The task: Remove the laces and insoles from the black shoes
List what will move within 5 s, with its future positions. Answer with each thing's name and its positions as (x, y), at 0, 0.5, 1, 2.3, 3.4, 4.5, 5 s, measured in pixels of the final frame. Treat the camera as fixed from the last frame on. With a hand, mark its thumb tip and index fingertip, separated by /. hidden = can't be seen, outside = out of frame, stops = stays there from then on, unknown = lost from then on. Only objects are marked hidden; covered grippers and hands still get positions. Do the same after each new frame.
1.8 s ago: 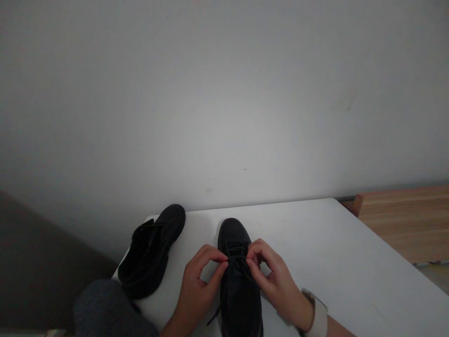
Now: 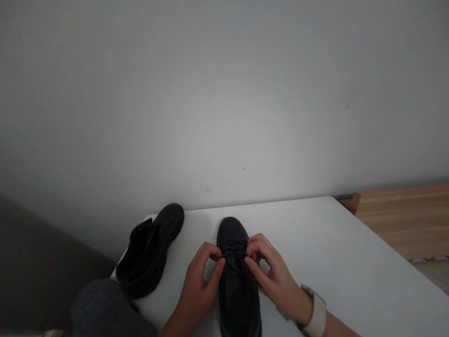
left hand: (222, 257)/(223, 263) (217, 254)/(219, 255) (212, 248)/(213, 250) (212, 251)/(213, 258) (218, 254)/(221, 256) (217, 254)/(216, 252) (216, 252)/(217, 254)
right hand: (247, 256)/(247, 261) (253, 253)/(251, 260) (255, 250)/(254, 257) (258, 244)/(257, 251) (249, 250)/(247, 255) (248, 252)/(248, 253) (252, 246)/(251, 250)

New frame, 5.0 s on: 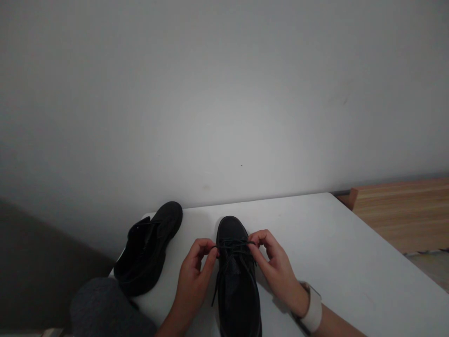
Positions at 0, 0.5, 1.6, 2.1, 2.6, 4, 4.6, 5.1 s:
left hand: (215, 249)/(215, 251) (216, 250)/(214, 252) (214, 250)/(212, 252) (213, 252)/(212, 254) (196, 243)/(194, 265) (216, 250)/(219, 250) (217, 253)/(217, 249) (215, 249)/(216, 247)
right hand: (250, 242)/(250, 246) (251, 243)/(252, 247) (253, 240)/(253, 240) (253, 238)/(253, 240) (256, 238)/(264, 263) (249, 243)/(246, 248) stops

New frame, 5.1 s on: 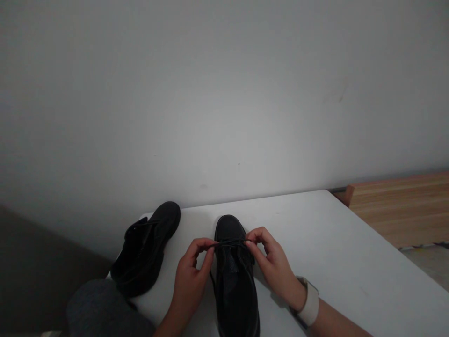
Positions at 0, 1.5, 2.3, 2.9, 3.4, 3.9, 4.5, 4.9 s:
left hand: (213, 248)/(214, 246) (202, 244)/(199, 241) (194, 243)/(195, 244) (186, 245)/(194, 247) (184, 246)/(193, 255) (196, 241)/(200, 255) (216, 255)/(217, 246) (212, 252)/(216, 246)
right hand: (247, 239)/(247, 244) (251, 237)/(249, 238) (254, 233)/(254, 237) (260, 231)/(257, 233) (261, 230)/(259, 236) (246, 241)/(247, 249) (258, 231)/(254, 233) (261, 235)/(259, 243)

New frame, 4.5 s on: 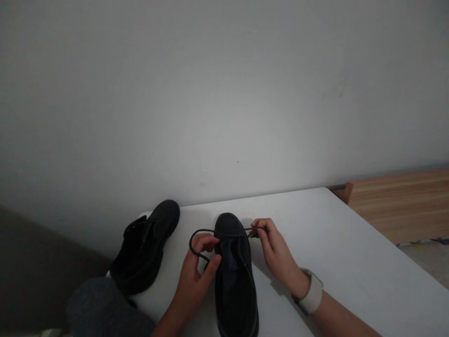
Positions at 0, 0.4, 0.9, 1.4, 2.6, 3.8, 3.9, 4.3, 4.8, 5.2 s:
black shoelace: (226, 234) (230, 234) (229, 239) (232, 239) (262, 220) (252, 229) (253, 231) (252, 232) (257, 231) (266, 220)
left hand: (216, 252)/(217, 243) (212, 249)/(215, 243) (202, 247)/(210, 256) (215, 254)/(208, 234) (221, 255)/(217, 233) (223, 255)/(221, 238) (223, 255)/(220, 240) (223, 255)/(217, 256) (223, 256)/(217, 236) (224, 255)/(218, 235)
right hand: (258, 227)/(254, 230) (261, 231)/(259, 239) (273, 270)/(243, 263) (246, 237)/(242, 237) (290, 214)/(289, 213) (254, 247)/(244, 222) (252, 242)/(244, 228) (254, 231)/(252, 234) (249, 230)/(251, 235) (270, 216)/(270, 224)

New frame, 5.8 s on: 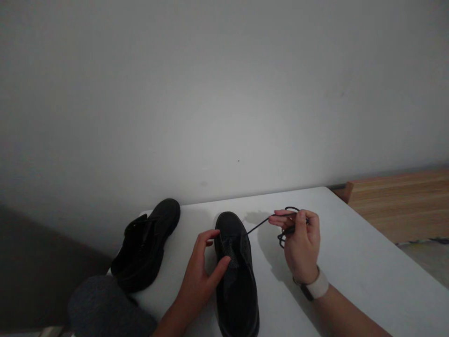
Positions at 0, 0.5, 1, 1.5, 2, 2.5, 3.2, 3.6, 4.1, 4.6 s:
black shoelace: (287, 225) (288, 222) (267, 252) (274, 281) outside (164, 329) (165, 320) stops
black leather shoe: (236, 274) (235, 274) (237, 274) (237, 274) (237, 274) (237, 274) (241, 284) (239, 281) (245, 283) (245, 281)
left hand: (224, 254)/(219, 234) (223, 253)/(219, 234) (233, 268)/(233, 263) (280, 317)/(268, 254) (165, 314)/(177, 294) (159, 322)/(157, 292) (230, 287)/(238, 246) (229, 269)/(241, 243) (234, 232)/(233, 235) (226, 227)/(226, 222)
right hand: (299, 211)/(294, 214) (296, 214)/(290, 216) (263, 245)/(263, 251) (274, 282)/(268, 285) (274, 294)/(263, 286) (253, 276)/(244, 278) (247, 262)/(240, 260) (259, 255)/(257, 259) (262, 250)/(258, 235) (268, 246)/(260, 245)

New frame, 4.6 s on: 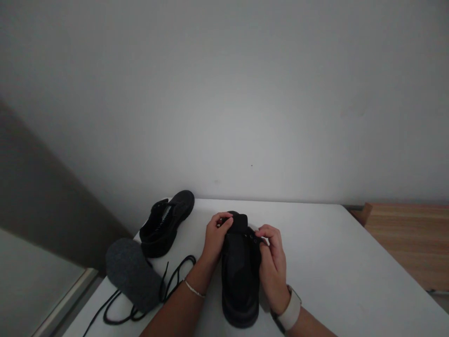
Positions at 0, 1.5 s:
black leather shoe: (241, 269) (240, 249)
left hand: (232, 220)/(232, 217) (218, 226)/(229, 216)
right hand: (265, 241)/(258, 238) (238, 272)/(238, 279)

